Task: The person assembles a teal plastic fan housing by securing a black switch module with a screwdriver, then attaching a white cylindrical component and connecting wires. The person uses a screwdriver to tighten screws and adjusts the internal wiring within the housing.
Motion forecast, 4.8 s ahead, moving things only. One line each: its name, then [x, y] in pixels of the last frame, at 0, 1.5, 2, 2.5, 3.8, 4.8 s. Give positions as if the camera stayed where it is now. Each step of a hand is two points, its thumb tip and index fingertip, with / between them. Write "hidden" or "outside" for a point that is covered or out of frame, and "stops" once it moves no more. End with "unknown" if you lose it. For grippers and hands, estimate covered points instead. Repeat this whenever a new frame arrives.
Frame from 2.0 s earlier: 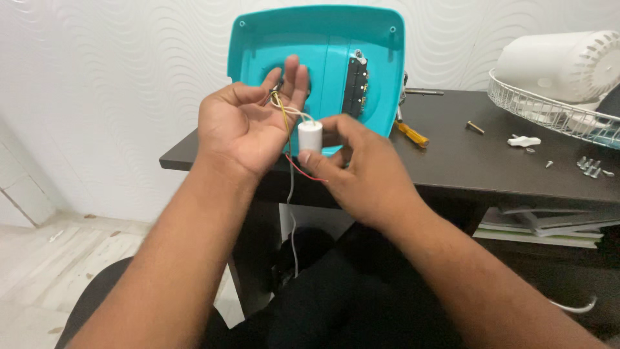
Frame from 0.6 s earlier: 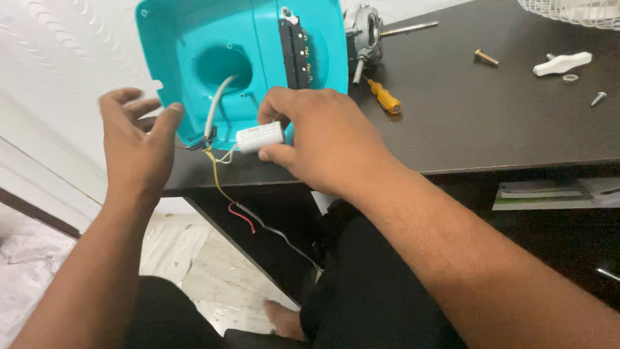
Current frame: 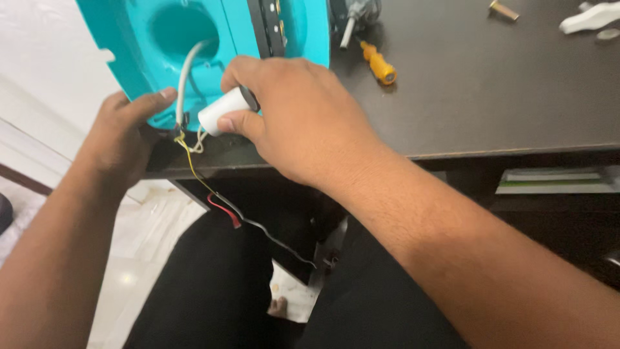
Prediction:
teal plastic fan housing: [208, 34] outside [236, 17] [237, 16] [175, 20] [207, 13]
white cylindrical capacitor: [227, 110] [270, 62] [281, 69] [285, 62] [286, 66] [217, 16]
left hand: [167, 94]/[181, 88] [183, 72]/[188, 67] [198, 89]/[208, 90] [195, 91]/[207, 92] [215, 105]/[180, 67] [237, 38]/[207, 1]
right hand: [220, 122]/[233, 91] [278, 75]/[274, 35] [283, 73]/[285, 41] [283, 57]/[292, 40] [286, 63]/[286, 30] [344, 24]/outside

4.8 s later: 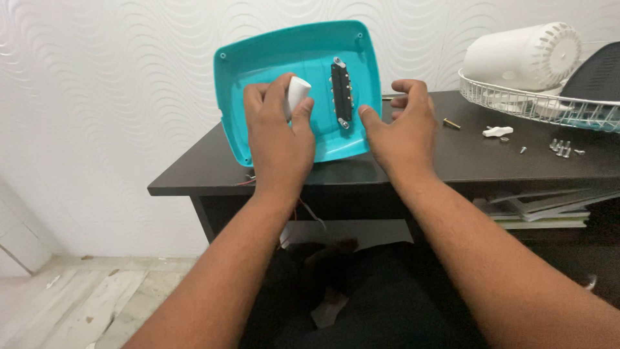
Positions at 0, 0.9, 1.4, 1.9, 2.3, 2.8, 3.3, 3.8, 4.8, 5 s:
teal plastic fan housing: [300, 92] [311, 103] [310, 100] stops
white cylindrical capacitor: [296, 95] [285, 96] stops
left hand: [307, 109]/[291, 86] [286, 95]/[286, 77] stops
right hand: [367, 112]/[392, 94] [388, 134]/[392, 104] [386, 131]/[391, 104] [392, 128]/[399, 111] [560, 146]/[556, 147] [583, 156]/[584, 144] [577, 155]/[580, 151] [575, 150]/[571, 140] [559, 149]/[547, 145] [564, 141]/[557, 137]

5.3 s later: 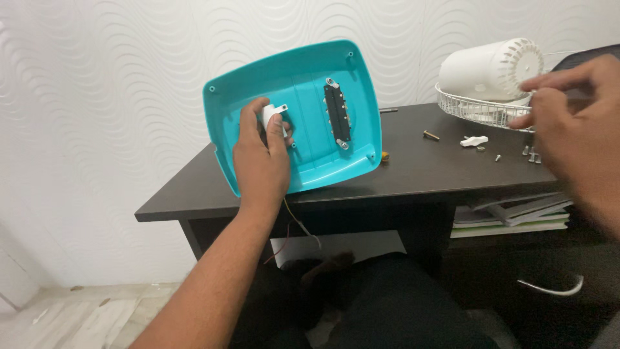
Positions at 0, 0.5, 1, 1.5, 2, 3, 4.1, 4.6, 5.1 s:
white cylindrical capacitor: [271, 117] [269, 119] [269, 119] [271, 120] [272, 118] [282, 126] [290, 127] stops
small silver screw: [528, 92] [280, 111] [284, 106] [286, 109] [285, 108] [287, 106] [296, 109] stops
left hand: [276, 116]/[267, 101] [274, 117]/[261, 102] [274, 117]/[262, 103] [277, 119]/[265, 104] [277, 118]/[263, 102] [277, 133]/[265, 86] [296, 140]/[266, 104] [291, 144]/[270, 105] [291, 141]/[268, 111]
right hand: [550, 100]/[543, 93] [283, 108]/[282, 105] [288, 108]/[288, 105] [288, 110]/[291, 104] [287, 109]/[288, 107] [290, 106]/[292, 106] [300, 108]/[302, 108] [301, 107]/[310, 109] [299, 100]/[318, 100]

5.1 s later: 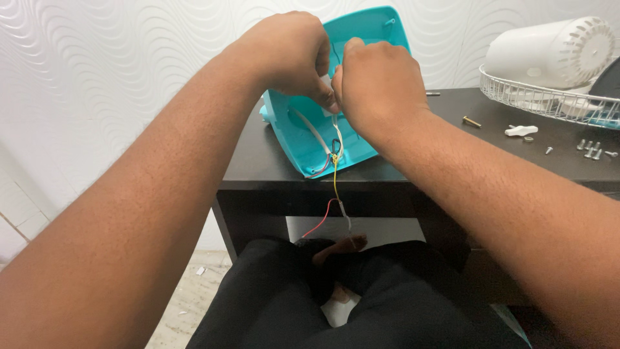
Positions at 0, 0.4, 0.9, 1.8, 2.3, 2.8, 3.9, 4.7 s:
yellow screwdriver: hidden [415, 135] [411, 138] [403, 53] [390, 62] [379, 62] [374, 63] [367, 73]
right hand: [339, 70]/[359, 71] [441, 50]/[432, 51] [412, 145]/[423, 132] [416, 48]/[415, 42] [389, 63]/[394, 49] [372, 58]/[390, 55] [375, 54]/[395, 75] [367, 75]/[374, 60]

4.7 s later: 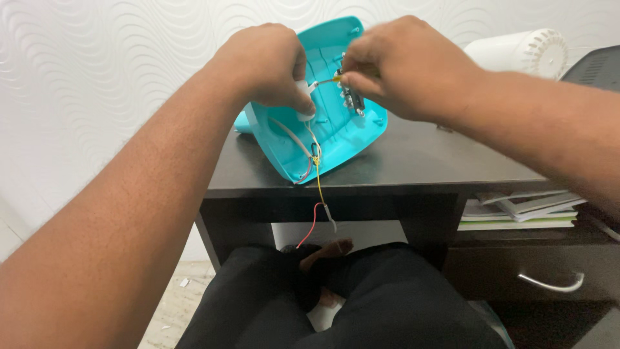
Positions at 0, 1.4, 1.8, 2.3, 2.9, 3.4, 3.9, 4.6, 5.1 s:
teal plastic fan housing: [315, 99] [323, 99] [322, 99] [324, 102] [328, 102] [328, 102] [312, 96] [310, 103] [310, 105]
white cylindrical capacitor: [304, 101] [309, 99] [307, 100] [309, 102] [309, 101] [311, 104] [293, 101] stops
yellow screwdriver: [341, 78] [347, 77] [345, 76] [342, 80] [340, 78] [389, 87] [418, 148] stops
left hand: [302, 115]/[288, 78] [303, 118]/[294, 79] [306, 118]/[295, 81] [306, 120]/[297, 83] [308, 118]/[304, 79] [310, 123]/[307, 78] [299, 111]/[286, 66] [267, 119]/[204, 59] [333, 205]/[293, 201]
right hand: [341, 79]/[347, 64] [359, 85]/[357, 84] [352, 77]/[353, 86] [353, 80]/[350, 83] [349, 71]/[350, 85] [409, 94]/[401, 108] [413, 139]/[422, 123] [450, 172]/[448, 164] [398, 149]/[427, 128]

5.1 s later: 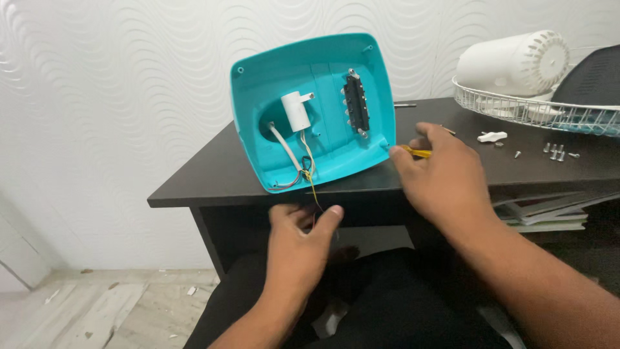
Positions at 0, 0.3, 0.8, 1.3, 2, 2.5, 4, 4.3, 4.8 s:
bundle of colored wires: [307, 174] [302, 172] [271, 151] [289, 160] [279, 156] [257, 138] [246, 121] stops
left hand: [336, 206]/[299, 202] [315, 194]/[314, 210] [254, 151]/[238, 144] [279, 191]/[251, 182] [269, 163]/[266, 170] [233, 134]/[237, 138] [241, 126]/[231, 132] [233, 128]/[233, 145] [230, 128]/[234, 135]
right hand: [398, 152]/[425, 133] [377, 148]/[402, 126] [385, 144]/[393, 133] [387, 146]/[395, 133] [384, 147]/[392, 137] [383, 148]/[391, 135] [379, 150]/[391, 141] stops

